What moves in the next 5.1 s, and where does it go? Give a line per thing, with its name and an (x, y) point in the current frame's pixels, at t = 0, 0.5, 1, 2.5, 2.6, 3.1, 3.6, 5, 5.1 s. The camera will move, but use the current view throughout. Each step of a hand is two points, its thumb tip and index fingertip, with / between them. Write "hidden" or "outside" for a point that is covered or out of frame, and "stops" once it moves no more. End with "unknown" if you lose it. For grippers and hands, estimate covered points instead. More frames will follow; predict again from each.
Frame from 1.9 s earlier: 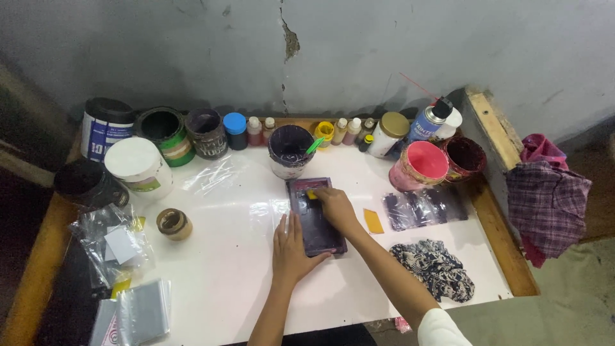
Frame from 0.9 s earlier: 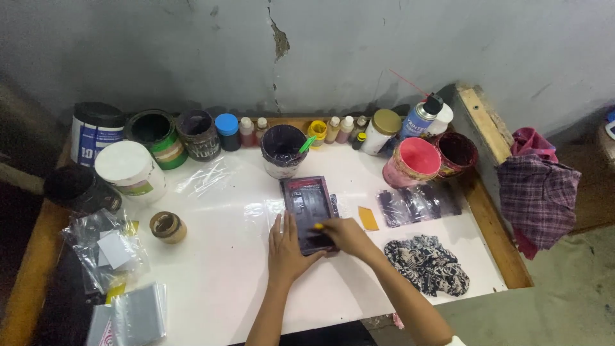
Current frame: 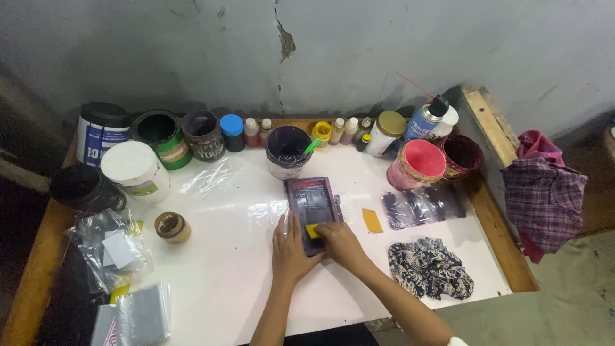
small yellow squeegee: (313, 231) (315, 213) (306, 199) (304, 206) (304, 215) (312, 244) (310, 195) (316, 236) (317, 234)
right hand: (321, 235)/(314, 231) (323, 215)/(316, 211) (313, 200)/(306, 197) (314, 210)/(303, 203) (316, 220)/(304, 211) (321, 256)/(312, 242) (323, 200)/(311, 193) (321, 241)/(317, 237) (322, 239)/(317, 235)

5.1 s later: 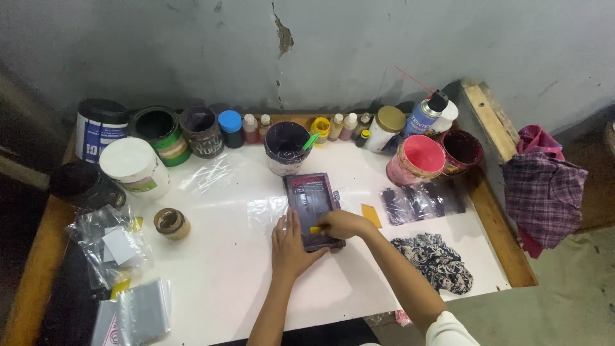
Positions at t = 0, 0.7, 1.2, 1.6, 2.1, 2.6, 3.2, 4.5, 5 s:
small yellow squeegee: (316, 230) (302, 205) (307, 232) (301, 192) (304, 212) (313, 238) (336, 254) (351, 248) (351, 248)
left hand: (328, 250)/(295, 211) (327, 251)/(294, 211) (327, 249)/(295, 210) (328, 250)/(293, 211) (329, 250)/(293, 211) (326, 250)/(295, 211) (313, 246)/(280, 208) (299, 227)/(293, 223) (299, 227)/(293, 221)
right hand: (321, 234)/(316, 230) (315, 208)/(307, 204) (325, 234)/(316, 230) (317, 193)/(308, 189) (318, 211)/(309, 209) (323, 243)/(317, 233) (316, 254)/(320, 246) (355, 227)/(350, 211) (354, 228)/(350, 211)

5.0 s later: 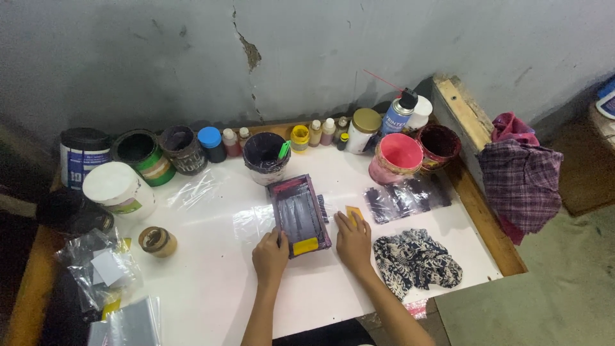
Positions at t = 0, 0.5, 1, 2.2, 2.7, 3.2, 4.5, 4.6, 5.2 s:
small yellow squeegee: (306, 246) (306, 246) (306, 246) (306, 246) (266, 249) (259, 241) (244, 241) (243, 250) (248, 205)
ink-stained screen printing frame: (299, 215) (287, 223) stops
left hand: (284, 234)/(279, 229) (271, 242)/(265, 234) (265, 242)/(260, 235) (287, 267)/(251, 226) (300, 261)/(266, 220) stops
right hand: (341, 231)/(336, 215) (342, 230)/(337, 214) (350, 229)/(349, 211) (313, 245)/(312, 227) (296, 258)/(290, 250) (292, 244)/(291, 244) (290, 243)/(283, 238) (291, 246)/(286, 242) (286, 199)/(280, 196)

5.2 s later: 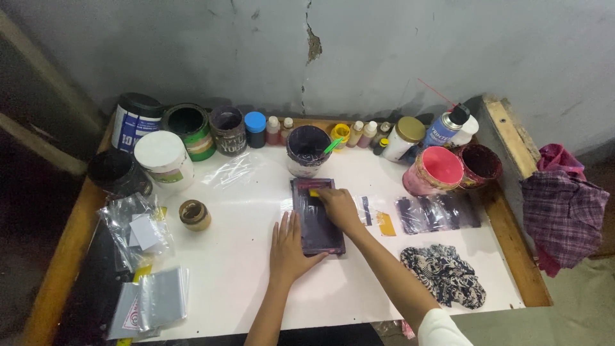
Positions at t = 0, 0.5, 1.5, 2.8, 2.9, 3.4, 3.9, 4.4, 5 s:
small yellow squeegee: (315, 193) (317, 228) (307, 205) (315, 200) (317, 208) (318, 241) (321, 237) (316, 199) (312, 226)
right hand: (320, 195)/(314, 190) (323, 237)/(318, 228) (313, 208)/(306, 204) (323, 202)/(316, 198) (324, 211)/(317, 206) (328, 249)/(321, 240) (325, 241)/(323, 239) (319, 202)/(316, 197) (321, 244)/(315, 230)

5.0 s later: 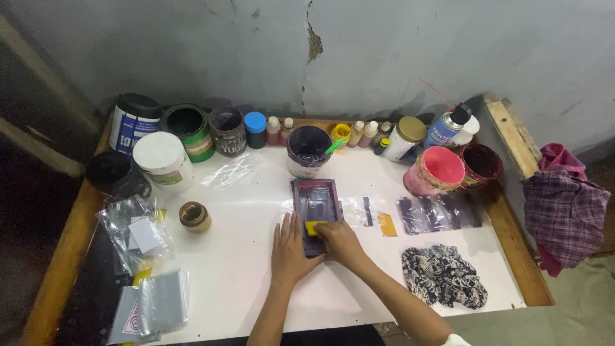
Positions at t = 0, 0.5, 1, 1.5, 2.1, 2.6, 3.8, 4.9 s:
small yellow squeegee: (313, 228) (312, 191) (314, 221) (315, 236) (315, 214) (306, 198) (316, 192) (317, 202)
left hand: (327, 256)/(299, 216) (333, 256)/(299, 214) (332, 255)/(300, 215) (307, 222)/(288, 203) (300, 216)/(299, 200) stops
right hand: (322, 246)/(316, 231) (317, 191)/(312, 191) (319, 225)/(314, 223) (325, 240)/(317, 236) (321, 216)/(317, 216) (310, 200)/(306, 198) (321, 193)/(315, 192) (323, 206)/(317, 204)

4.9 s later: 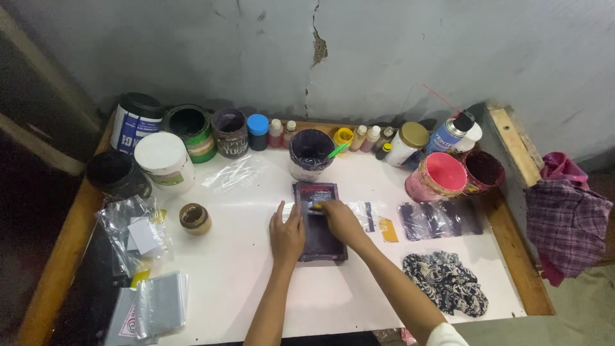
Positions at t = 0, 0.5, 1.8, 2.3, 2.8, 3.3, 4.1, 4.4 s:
small yellow squeegee: (318, 206) (314, 217) (323, 253) stops
black and white patterned rag: (446, 283) (446, 283) (451, 284) (428, 288) (425, 288) stops
left hand: (299, 218)/(301, 202) (299, 218)/(300, 202) (290, 216)/(288, 207) (288, 216)/(287, 208) (289, 217)/(286, 209) (301, 221)/(292, 214) stops
right hand: (325, 209)/(318, 207) (324, 220)/(314, 214) (409, 277)/(407, 258) (379, 276)/(383, 263) (380, 273)/(379, 271) (382, 236)/(383, 225) (380, 241)/(381, 228) (380, 240)/(381, 228)

